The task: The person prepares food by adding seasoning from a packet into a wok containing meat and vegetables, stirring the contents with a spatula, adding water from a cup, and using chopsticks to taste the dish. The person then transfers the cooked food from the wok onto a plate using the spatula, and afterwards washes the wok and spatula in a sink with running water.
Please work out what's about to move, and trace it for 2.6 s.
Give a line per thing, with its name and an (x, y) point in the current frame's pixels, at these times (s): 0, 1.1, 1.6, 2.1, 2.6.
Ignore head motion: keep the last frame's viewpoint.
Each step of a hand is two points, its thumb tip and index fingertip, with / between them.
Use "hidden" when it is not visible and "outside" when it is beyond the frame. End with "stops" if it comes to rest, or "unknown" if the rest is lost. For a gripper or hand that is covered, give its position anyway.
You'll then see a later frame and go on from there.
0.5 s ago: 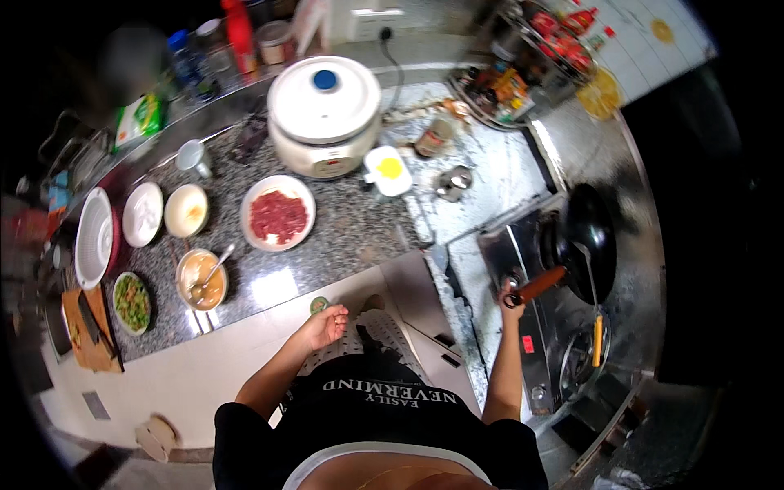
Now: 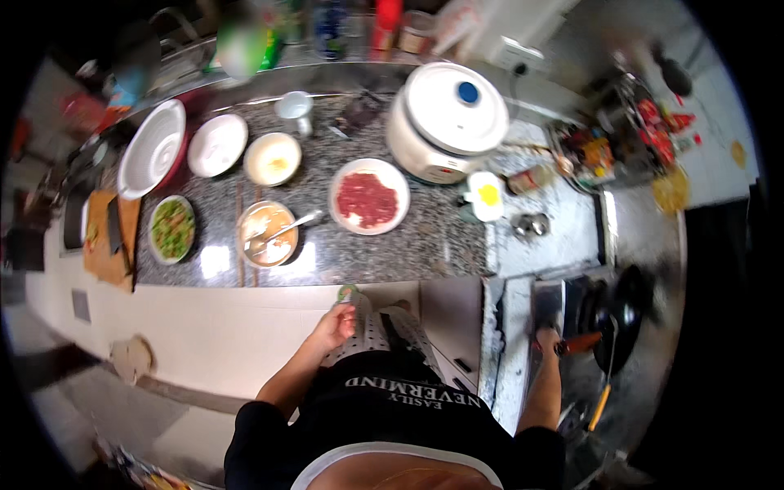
left hand: (347, 304)/(350, 310) (341, 308)/(342, 314) (352, 305)/(353, 312) (354, 318)/(355, 323) (355, 315)/(357, 320)

